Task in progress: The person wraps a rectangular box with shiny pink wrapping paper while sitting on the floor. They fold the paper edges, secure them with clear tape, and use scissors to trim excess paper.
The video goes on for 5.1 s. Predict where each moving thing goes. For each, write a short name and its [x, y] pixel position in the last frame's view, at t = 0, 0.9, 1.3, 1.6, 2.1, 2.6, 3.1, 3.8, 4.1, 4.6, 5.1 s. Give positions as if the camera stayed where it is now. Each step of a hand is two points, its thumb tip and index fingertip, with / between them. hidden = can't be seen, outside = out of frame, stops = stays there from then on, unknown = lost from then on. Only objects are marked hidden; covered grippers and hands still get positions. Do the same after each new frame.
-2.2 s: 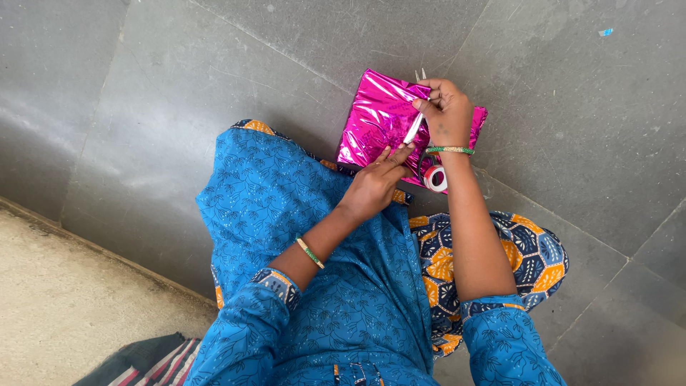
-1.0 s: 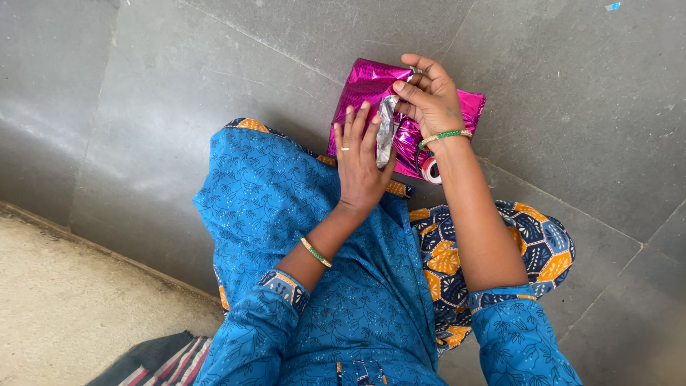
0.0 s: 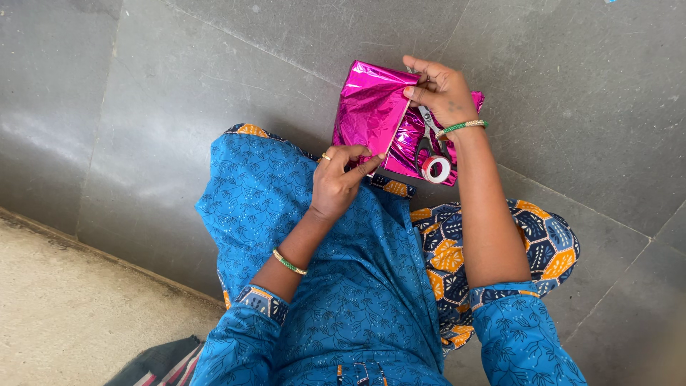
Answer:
box wrapped in shiny pink paper: [405, 122] [408, 124] [408, 124] [409, 122] [411, 122] [411, 122] [413, 121] [415, 133] [418, 127] [396, 118] [392, 108]
black-handled scissors: [429, 124] [429, 124] [429, 124] [429, 124] [429, 124] [429, 124] [429, 124] [437, 120] [437, 109] [365, 103] [369, 96]
left hand: [366, 166]/[384, 154] [370, 176]/[380, 169] [374, 174]/[379, 166] [381, 174]/[380, 159] [378, 149]/[368, 155] [375, 152]/[366, 157] [384, 127]/[377, 113] [405, 89]/[411, 62] [396, 91]/[395, 71] [379, 164]/[354, 140] [393, 152]/[377, 113]
right hand: [404, 92]/[404, 60] [413, 85]/[419, 74] [415, 91]/[404, 75] [415, 84]/[408, 82] [414, 88]/[403, 78] [419, 86]/[406, 76] [413, 82]/[410, 59] [425, 142]/[462, 110] [429, 135]/[453, 85] [391, 105]/[346, 97] [401, 166]/[400, 120]

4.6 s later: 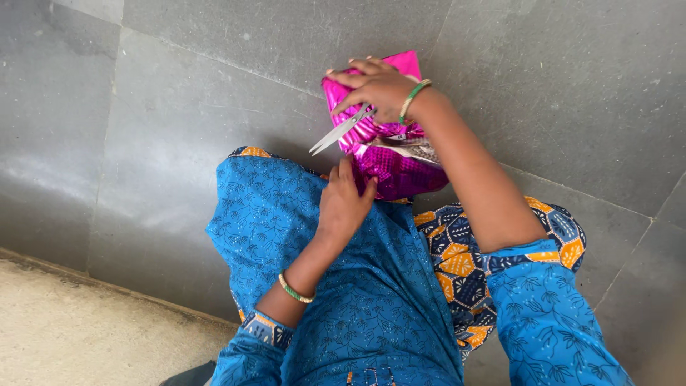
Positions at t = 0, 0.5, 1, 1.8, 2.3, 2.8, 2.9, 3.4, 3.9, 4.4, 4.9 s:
left hand: [374, 177]/[348, 156] [386, 165]/[367, 129] [363, 160]/[363, 137] [383, 194]/[382, 171] [377, 186]/[373, 171] [379, 178]/[372, 166] [378, 176]/[370, 163] [378, 179]/[374, 143] [381, 176]/[375, 152] [383, 179]/[379, 168] [382, 170]/[378, 149]
right hand: [382, 119]/[338, 114] [396, 178]/[391, 134] [418, 171]/[392, 126] [443, 192]/[440, 172] [445, 176]/[443, 162] [437, 157]/[441, 149] [433, 150]/[437, 142] [430, 150]/[422, 139] [428, 149]/[428, 142] [423, 147]/[425, 143] [425, 141]/[427, 135]

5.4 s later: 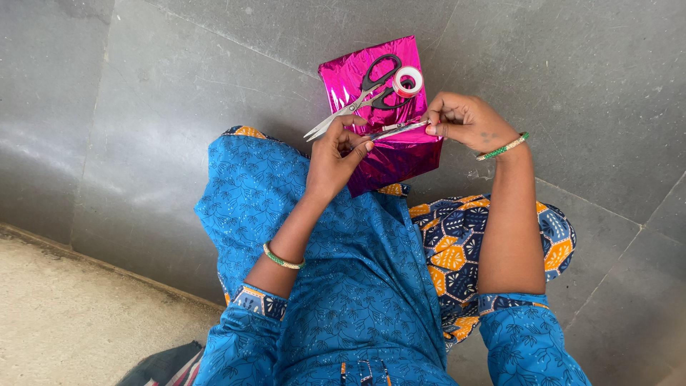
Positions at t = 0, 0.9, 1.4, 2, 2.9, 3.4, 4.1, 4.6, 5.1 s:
left hand: [370, 144]/[361, 123] [364, 143]/[366, 137] [382, 167]/[373, 141] [373, 154]/[369, 146] [363, 137]/[360, 130] [361, 134]/[358, 126] [362, 134]/[357, 130] stops
right hand: [429, 131]/[432, 128] [423, 143]/[415, 123] [429, 139]/[423, 127] [433, 133]/[427, 127] [434, 123]/[431, 119] [431, 112]/[427, 105] stops

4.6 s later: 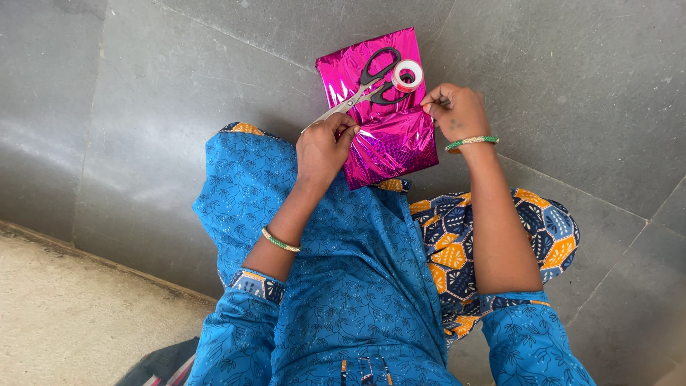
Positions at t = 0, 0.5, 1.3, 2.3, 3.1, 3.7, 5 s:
left hand: [357, 127]/[351, 125] [357, 128]/[350, 126] [357, 127]/[360, 113] [408, 169]/[418, 133] [409, 169]/[417, 130] [409, 167]/[418, 129] [395, 157]/[405, 127]
right hand: [427, 107]/[426, 105] [425, 105]/[425, 101] [427, 101]/[426, 100] [426, 102]/[426, 100] [421, 121]/[429, 114] [423, 113]/[427, 105] [416, 120]/[409, 109]

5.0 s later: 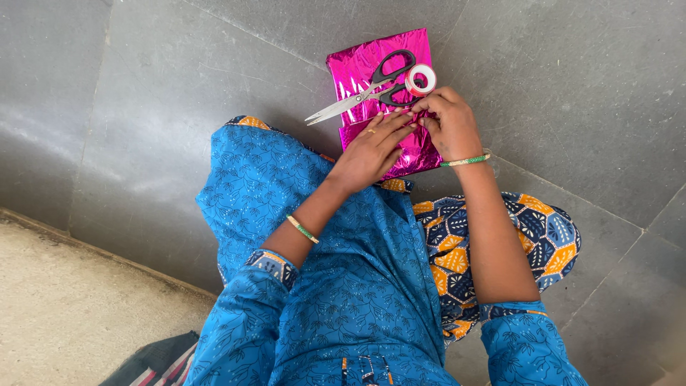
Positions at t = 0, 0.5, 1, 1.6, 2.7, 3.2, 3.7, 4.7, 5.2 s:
left hand: [402, 156]/[413, 127] [365, 135]/[363, 116] [368, 127]/[362, 122] [365, 124]/[358, 121] [366, 123]/[358, 120] [367, 122]/[354, 114] [367, 123]/[356, 120] [394, 158]/[392, 136] [401, 160]/[398, 130]
right hand: [424, 120]/[418, 108] [421, 118]/[414, 104] [416, 113]/[419, 107] [417, 112]/[422, 106] [422, 108]/[429, 101] [423, 109]/[415, 108] [402, 143]/[403, 119] [400, 163]/[386, 117] [406, 163]/[391, 117]

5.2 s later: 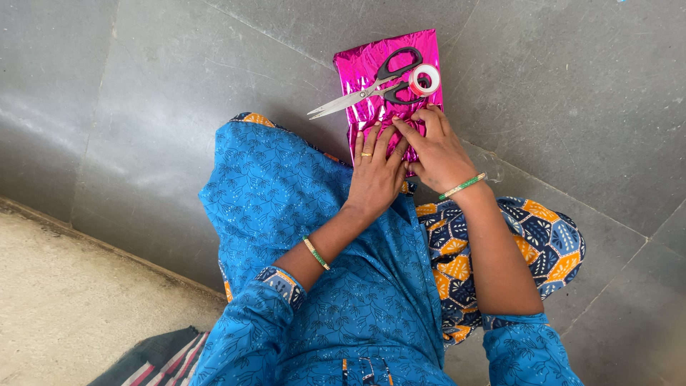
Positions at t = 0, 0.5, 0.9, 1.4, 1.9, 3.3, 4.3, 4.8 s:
left hand: [407, 164]/[405, 134] [424, 170]/[420, 131] [427, 168]/[420, 127] [426, 170]/[418, 127] [427, 172]/[418, 128] [417, 178]/[422, 138] [419, 179]/[426, 138] [419, 181]/[428, 138]
right hand: [412, 167]/[398, 120] [436, 134]/[413, 112] [431, 117]/[432, 102] [426, 115]/[432, 105] [427, 111]/[431, 105] [358, 134]/[353, 119] [357, 146]/[347, 117] [357, 143]/[347, 117]

